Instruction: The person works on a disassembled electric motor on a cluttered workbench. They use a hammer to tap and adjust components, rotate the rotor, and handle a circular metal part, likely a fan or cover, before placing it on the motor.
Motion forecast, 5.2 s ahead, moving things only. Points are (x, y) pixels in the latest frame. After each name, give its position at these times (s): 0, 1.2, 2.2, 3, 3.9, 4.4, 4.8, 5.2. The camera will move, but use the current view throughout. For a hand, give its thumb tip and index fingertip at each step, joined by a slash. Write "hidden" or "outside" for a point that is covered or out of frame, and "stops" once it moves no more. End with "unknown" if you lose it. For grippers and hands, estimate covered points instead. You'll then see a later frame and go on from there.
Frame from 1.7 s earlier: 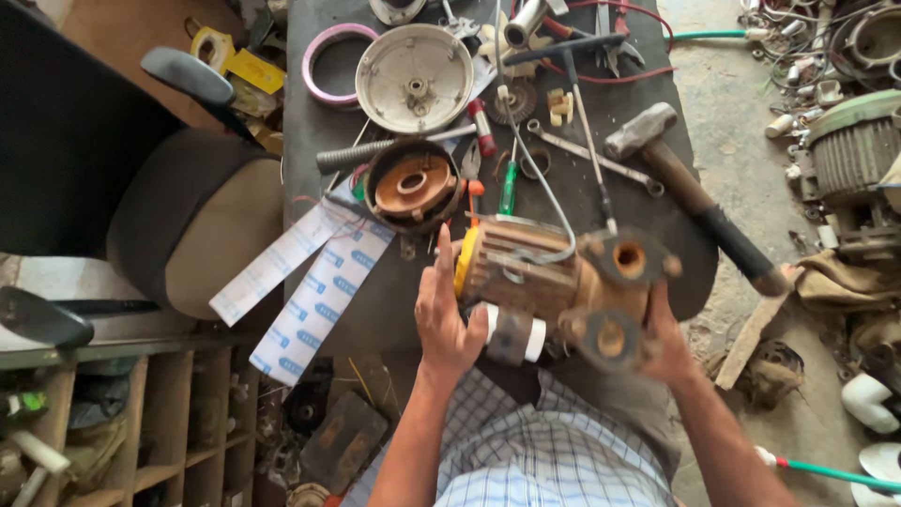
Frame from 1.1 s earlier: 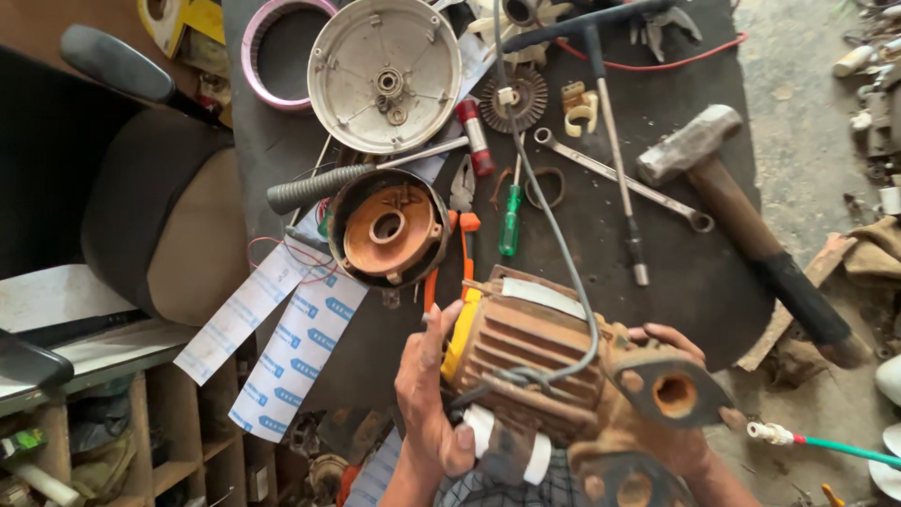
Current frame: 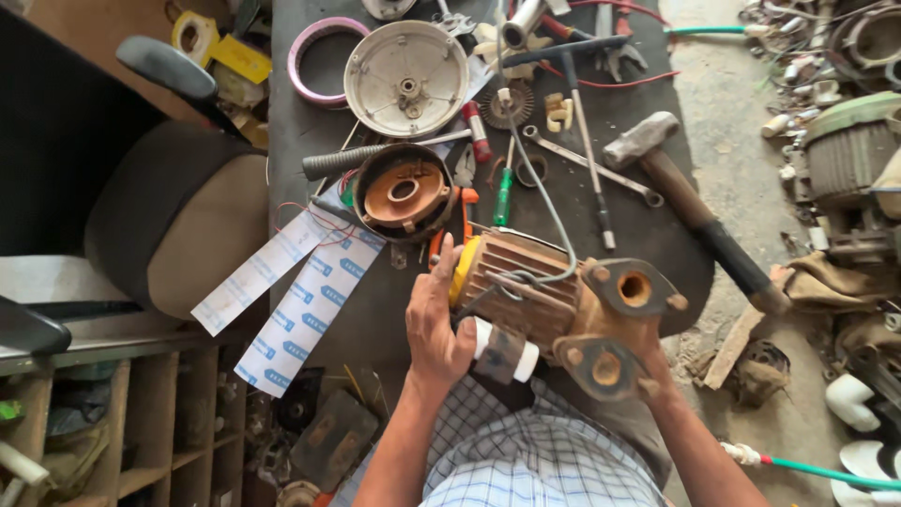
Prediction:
rusty electric pump motor with yellow rim: (546, 303) (546, 280) (543, 268) (553, 281) (564, 299) (569, 295) (563, 294) (560, 288)
hammer with wooden handle and black grip: (687, 201) (687, 201) (687, 201) (687, 201) (687, 201) (687, 201) (681, 198) (674, 184)
left hand: (473, 315)/(443, 238) (500, 369)/(440, 280) (472, 364)/(428, 266) (517, 248)/(542, 200) (549, 283)/(553, 196) (657, 289)/(705, 185) (623, 288)/(694, 184) (618, 282)/(687, 186)
right hand: (579, 346)/(636, 271) (613, 329)/(637, 213) (616, 330)/(635, 217) (681, 245)/(643, 218) (752, 333)/(688, 269) (656, 341)/(667, 301) (689, 286)/(712, 243) (677, 232)/(697, 190)

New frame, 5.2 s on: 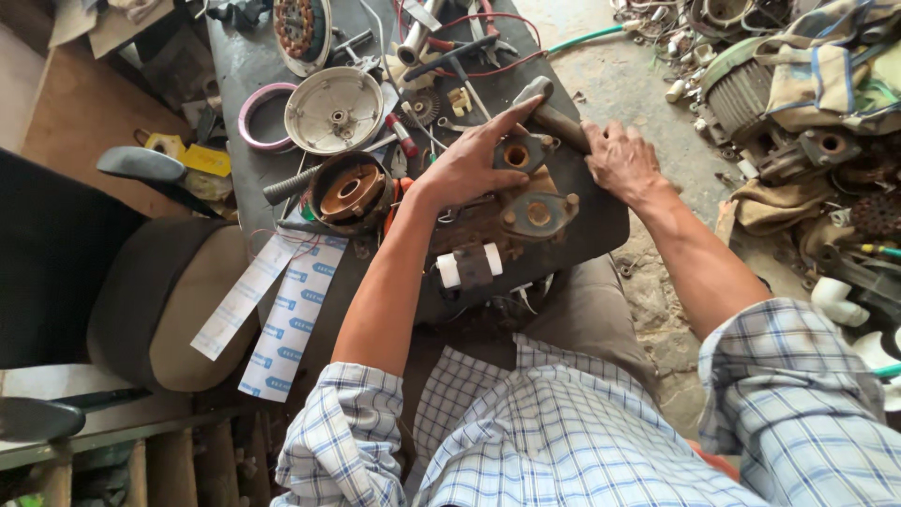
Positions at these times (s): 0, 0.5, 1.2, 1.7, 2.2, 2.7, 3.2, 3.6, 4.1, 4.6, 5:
hammer with wooden handle and black grip: (588, 142) (656, 290) (536, 361) (557, 353) (560, 356) (574, 360) (578, 358) (570, 361) (612, 344) (660, 315) (627, 310)
right hand: (586, 163)/(587, 125) (665, 270)/(644, 286) (539, 352)/(533, 357) (558, 339)/(548, 349) (572, 344)/(560, 355) (574, 346)/(559, 353) (575, 348)/(560, 349) (570, 345)/(557, 356) (616, 342)/(599, 332) (667, 315)/(648, 318) (629, 318)/(611, 315)

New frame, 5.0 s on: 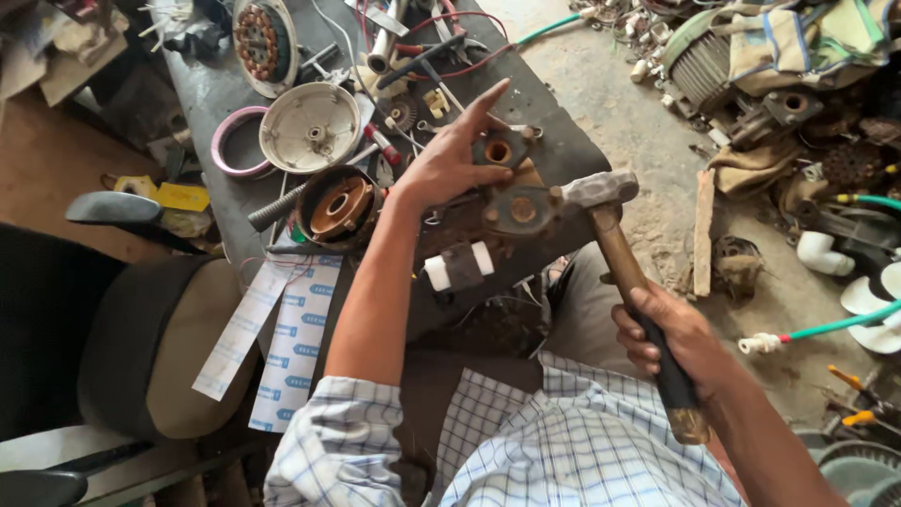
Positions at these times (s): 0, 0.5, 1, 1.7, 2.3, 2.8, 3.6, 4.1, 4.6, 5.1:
rusty electric pump motor with yellow rim: (465, 208) (477, 214) (474, 220) (482, 211) (490, 216) (476, 225) (473, 231) (477, 236) (480, 232) (473, 232)
hammer with wooden handle and black grip: (636, 289) (674, 294) (632, 306) (626, 248) (634, 227) (622, 243) (657, 273) (645, 302) (674, 309) (644, 310)
left hand: (512, 181)/(507, 78) (518, 184)/(514, 81) (543, 185)/(527, 93) (537, 188)/(530, 81) (540, 191)/(532, 83) (534, 195)/(525, 85) (543, 196)/(518, 93) (554, 202)/(525, 94) (543, 194)/(527, 96) (536, 198)/(522, 100)
right hand: (639, 297)/(620, 297) (674, 282)/(655, 300) (634, 303)/(606, 298) (636, 251)/(613, 250) (640, 229)/(624, 230) (632, 249)/(628, 264) (669, 274)/(650, 281) (652, 312)/(629, 312) (681, 308)/(666, 308) (646, 302)/(636, 314)

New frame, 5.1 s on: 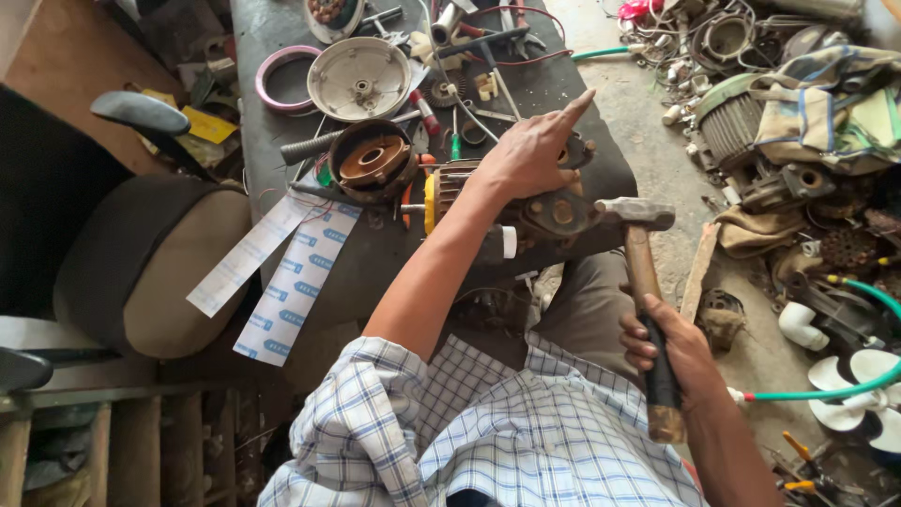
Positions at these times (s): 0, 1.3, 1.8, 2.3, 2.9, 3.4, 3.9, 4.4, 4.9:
rusty electric pump motor with yellow rim: (507, 194) (496, 189) (499, 190) (505, 203) (506, 196) (508, 193) (529, 199) (519, 204) (521, 210)
hammer with wooden handle and black grip: (648, 303) (631, 268) (606, 209) stops
left hand: (573, 177)/(589, 78) (561, 181)/(583, 89) (565, 174)/(584, 98) (497, 146)/(487, 80) (449, 214)/(425, 127) (448, 215)/(425, 135) (473, 218)/(433, 132) (418, 193)/(425, 168) (438, 184)/(435, 171)
right hand: (652, 295)/(638, 306) (628, 271)/(619, 270) (593, 211)/(616, 186) (598, 193)/(598, 165) (603, 186)/(597, 162) (591, 188)/(597, 150) (598, 213)/(613, 162) (598, 211)/(612, 166) (602, 212)/(614, 173)

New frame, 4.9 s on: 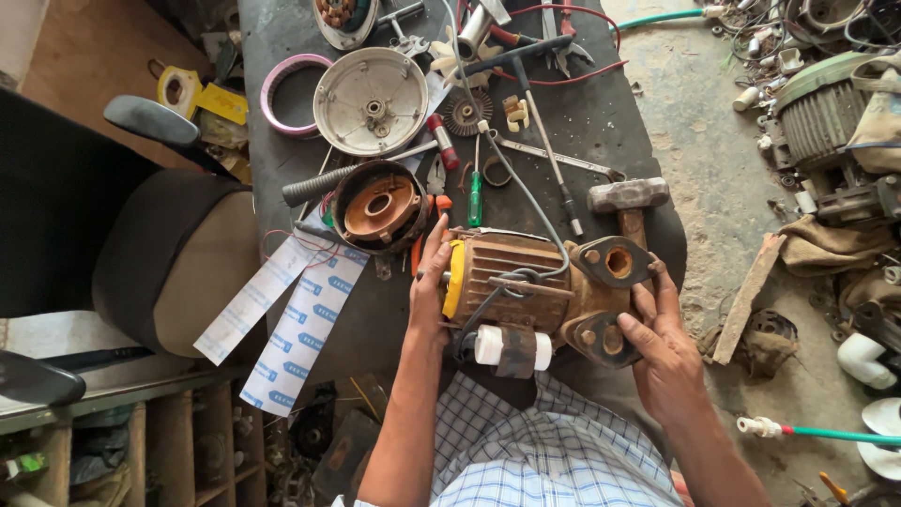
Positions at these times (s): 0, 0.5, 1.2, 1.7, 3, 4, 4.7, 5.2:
rusty electric pump motor with yellow rim: (535, 289) (501, 293) (544, 267) (625, 277) (561, 245) (571, 254) (557, 257) (591, 250)
hammer with wooden handle and black grip: (642, 272) (642, 272) (642, 272) (669, 268) (776, 347) (716, 246) (714, 185) (692, 203)
left hand: (444, 247)/(444, 218) (409, 297)/(383, 239) (501, 239)/(448, 175) (622, 229)/(573, 154) (534, 190)/(537, 133) (550, 213)/(483, 153) (554, 212)/(479, 122) (502, 204)/(499, 169)
right hand: (627, 318)/(649, 256) (605, 277)/(605, 227) (643, 284)/(642, 243) (656, 294)/(681, 237) (773, 372)/(757, 311) (708, 288)/(689, 214) (669, 210)/(667, 146) (654, 228)/(640, 156)

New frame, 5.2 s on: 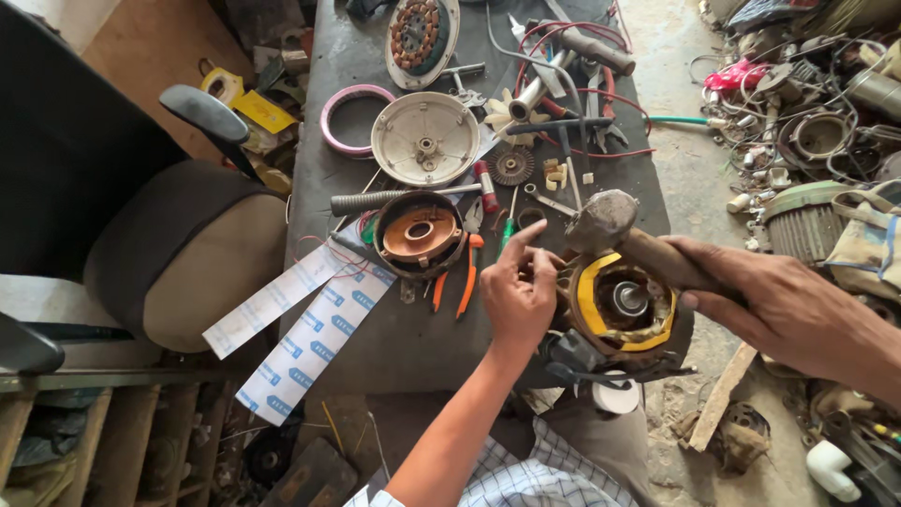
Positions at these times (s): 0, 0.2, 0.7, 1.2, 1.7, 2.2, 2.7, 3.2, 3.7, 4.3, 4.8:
rusty electric pump motor with yellow rim: (617, 310) (606, 312) (604, 310) (601, 310) (602, 308) (597, 301) (599, 332) (619, 303) (610, 295) (597, 288) (602, 295)
hammer with wooden handle and black grip: (711, 284) (706, 283) (713, 266) (712, 267) (665, 359) (660, 372) (642, 408) (817, 501) (774, 504) (780, 482) (782, 476)
left hand: (540, 254)/(542, 222) (528, 266)/(534, 226) (522, 268)/(521, 220) (513, 275)/(511, 222) (505, 280)/(510, 233) (500, 275)/(499, 229) (501, 287)/(497, 231) (515, 245)/(516, 204) (506, 243)/(512, 208) stops
right hand: (679, 299)/(670, 235) (684, 298)/(675, 239) (696, 283)/(688, 230) (689, 282)/(686, 235) (646, 378)/(631, 283) (605, 380)/(594, 279) (598, 411)/(570, 330) outside/(837, 417) outside/(777, 433) (746, 500)/(767, 409) (744, 487)/(770, 401)

